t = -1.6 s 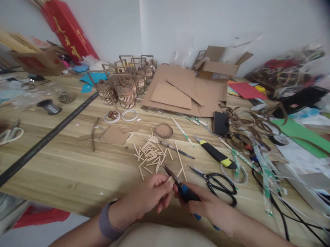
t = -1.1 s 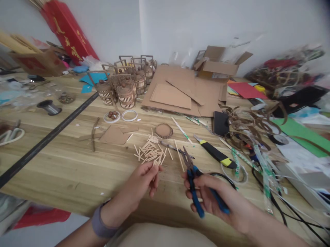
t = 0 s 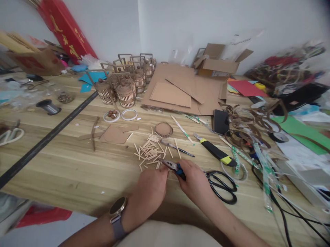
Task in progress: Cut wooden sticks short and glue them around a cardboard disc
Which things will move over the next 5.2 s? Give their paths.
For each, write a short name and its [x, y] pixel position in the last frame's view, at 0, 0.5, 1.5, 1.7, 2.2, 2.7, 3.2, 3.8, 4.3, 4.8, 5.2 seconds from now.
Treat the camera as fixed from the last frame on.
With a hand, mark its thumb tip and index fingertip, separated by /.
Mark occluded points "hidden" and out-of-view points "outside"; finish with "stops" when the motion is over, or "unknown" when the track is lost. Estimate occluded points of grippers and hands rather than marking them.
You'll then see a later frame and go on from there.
blue-handled needle-nose pliers: [177, 169] [191, 169] [200, 171] [202, 173] [176, 148] [175, 152] [200, 147] [261, 188] [170, 181] [175, 155] [195, 180]
bunch of short wooden sticks: hidden [162, 167] [153, 159] [152, 155] [155, 152] hidden hidden hidden hidden hidden hidden
long wooden stick: [178, 152] [178, 152] [178, 152] [178, 152] [178, 152] [183, 164] [186, 151] [160, 149] [162, 147] [167, 150] [168, 151]
left hand: [165, 173]/[167, 174] [169, 165]/[166, 174] [159, 161]/[155, 168] [155, 157]/[153, 165] [155, 155]/[155, 159] [158, 155]/[159, 155] [185, 172]/[180, 176] [167, 164]/[166, 167] [169, 162]/[167, 168] [173, 168]/[173, 171] [171, 168]/[170, 172]
right hand: [180, 173]/[175, 172] [182, 169]/[184, 175] [197, 174]/[189, 158] [192, 176]/[181, 158] [173, 150]/[163, 133] [178, 159]/[178, 156] [183, 146]/[189, 149] [259, 185]/[259, 181] [175, 184]/[173, 180] [169, 165]/[170, 159] [196, 191]/[189, 187]

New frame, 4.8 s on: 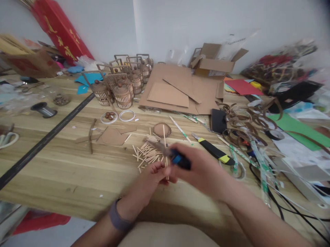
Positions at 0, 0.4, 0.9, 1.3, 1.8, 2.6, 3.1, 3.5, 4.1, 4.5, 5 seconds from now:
blue-handled needle-nose pliers: [174, 156] [194, 180] [186, 180] [185, 180] [185, 180] [184, 182] [184, 182] [185, 184] [194, 167] [176, 165] [187, 158]
long wooden stick: [166, 151] [166, 152] [177, 160] [178, 161] [180, 162] [179, 162] [179, 162] [180, 164] [173, 153] [194, 155] [194, 155]
left hand: [171, 169]/[172, 172] [170, 168]/[169, 173] [178, 177]/[178, 185] [180, 179]/[179, 190] [180, 180]/[177, 191] [179, 178]/[176, 187] [179, 176]/[176, 187] [178, 179]/[177, 187] [164, 168]/[165, 178] [163, 172]/[171, 174] [166, 165]/[166, 175]
right hand: [167, 166]/[168, 160] [196, 191]/[189, 188] [192, 195]/[181, 193] [190, 198]/[178, 194] [189, 197]/[182, 195] [188, 198]/[180, 196] [186, 199]/[179, 195] [188, 199]/[183, 197] [186, 170]/[182, 166] [175, 166]/[175, 166] [178, 160]/[179, 163]

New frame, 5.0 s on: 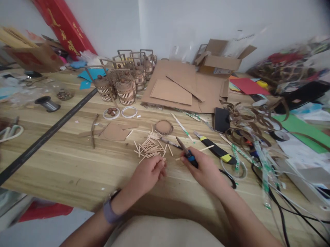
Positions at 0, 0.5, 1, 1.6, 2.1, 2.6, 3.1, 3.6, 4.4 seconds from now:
blue-handled needle-nose pliers: [189, 155] [181, 166] [182, 164] [181, 165] [174, 173] [192, 180] [185, 177] stops
long wooden stick: [196, 152] [186, 157] [171, 160] [161, 140] [165, 143] [174, 153] [179, 158] stops
left hand: [167, 162]/[167, 171] [180, 168]/[175, 176] [177, 166]/[173, 174] [169, 156]/[168, 161] [174, 161]/[174, 167] [174, 167]/[175, 176] [178, 173]/[177, 186] [178, 173]/[176, 190] [177, 169]/[175, 180]
right hand: [180, 157]/[180, 160] [179, 172]/[165, 153] [175, 168]/[167, 149] [168, 173]/[174, 154] [174, 184]/[168, 178] [198, 199]/[189, 191] [194, 197]/[179, 186] [192, 196]/[179, 186] [191, 198]/[179, 189]

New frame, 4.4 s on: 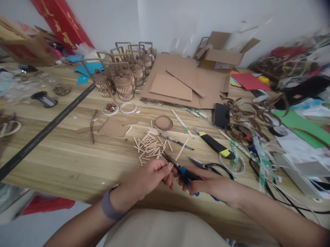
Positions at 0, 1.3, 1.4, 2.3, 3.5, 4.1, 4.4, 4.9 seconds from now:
blue-handled needle-nose pliers: [183, 172] [175, 155] [174, 154] [176, 158] [175, 161] [197, 178] [189, 177] [187, 176]
long wooden stick: [179, 154] [169, 159] [169, 160] [169, 168] hidden [170, 160] [179, 162] [181, 162]
left hand: [177, 164]/[175, 175] [157, 164]/[162, 168] [156, 164]/[162, 168] [178, 162]/[172, 170] [177, 163]/[174, 165] [175, 166]/[174, 168] [181, 172]/[179, 177] [182, 172]/[181, 180]
right hand: [190, 191]/[178, 182] [175, 158]/[177, 157] [174, 157]/[176, 156] [174, 165]/[166, 152] [168, 168]/[167, 148] [198, 191]/[193, 187] [194, 194]/[185, 188] [192, 193]/[182, 185]

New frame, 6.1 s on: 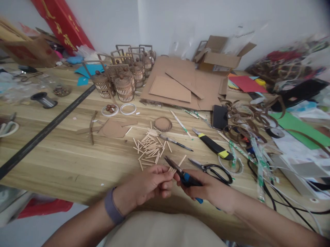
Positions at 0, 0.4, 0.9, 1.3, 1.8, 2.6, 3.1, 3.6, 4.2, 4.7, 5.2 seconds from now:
blue-handled needle-nose pliers: [186, 177] [190, 168] [176, 160] [186, 156] [174, 157] [174, 164] [187, 177] [187, 178] [195, 181] [193, 178] [176, 150]
bunch of short wooden sticks: [171, 171] [160, 160] [161, 162] [162, 163] [162, 168] [161, 161] [169, 169] [173, 172] [183, 175] [177, 172] hidden
long wooden stick: [180, 163] [168, 152] hidden hidden hidden hidden hidden hidden hidden hidden hidden
left hand: [180, 172]/[176, 179] [167, 161]/[165, 172] [164, 167]/[170, 170] [165, 163]/[162, 173] [173, 165]/[171, 170] [169, 161]/[168, 168] [177, 170]/[175, 183] [182, 171]/[174, 188] [193, 175]/[182, 189] [183, 170]/[176, 183] [141, 149]/[144, 148]
right hand: [187, 195]/[180, 187] [186, 176]/[183, 174] [176, 161]/[176, 161] [175, 159]/[177, 162] [169, 164]/[169, 159] [166, 172]/[165, 156] [179, 186]/[175, 184] [182, 187]/[176, 187] [183, 187]/[192, 196] [181, 183]/[191, 191] [177, 154]/[175, 154]

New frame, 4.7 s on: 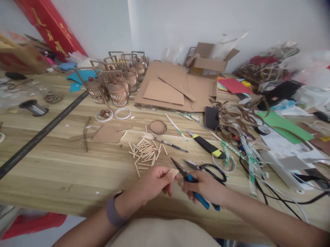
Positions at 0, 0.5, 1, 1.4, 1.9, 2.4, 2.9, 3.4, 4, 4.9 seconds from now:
blue-handled needle-nose pliers: [189, 178] [172, 152] [181, 128] [176, 125] [176, 146] [176, 150] [171, 172] [224, 172] [172, 178] [181, 161]
pair of wooden chopsticks: [176, 127] [176, 127] [176, 127] [169, 119] [167, 132] [169, 137] [169, 180] [123, 142] [163, 157] [179, 147]
clear chopstick wrapper with green print: [180, 133] [180, 133] [176, 136] [172, 138] [166, 141] [165, 158] [178, 199] [239, 210] hidden hidden
left hand: [178, 171]/[173, 185] [137, 153]/[140, 152] [145, 151]/[148, 143] [156, 160]/[162, 158] [166, 156]/[168, 166] [166, 163]/[165, 176] [152, 145]/[156, 151] [110, 134]/[113, 133] [161, 146]/[162, 152] [178, 170]/[178, 184]
right hand: [177, 184]/[188, 192] [173, 156]/[171, 156] [180, 132]/[183, 132] [175, 128]/[177, 128] [166, 142]/[168, 149] [167, 143]/[171, 154] [166, 174]/[173, 180] [216, 170]/[217, 175] [172, 182]/[171, 185] [169, 161]/[173, 164]

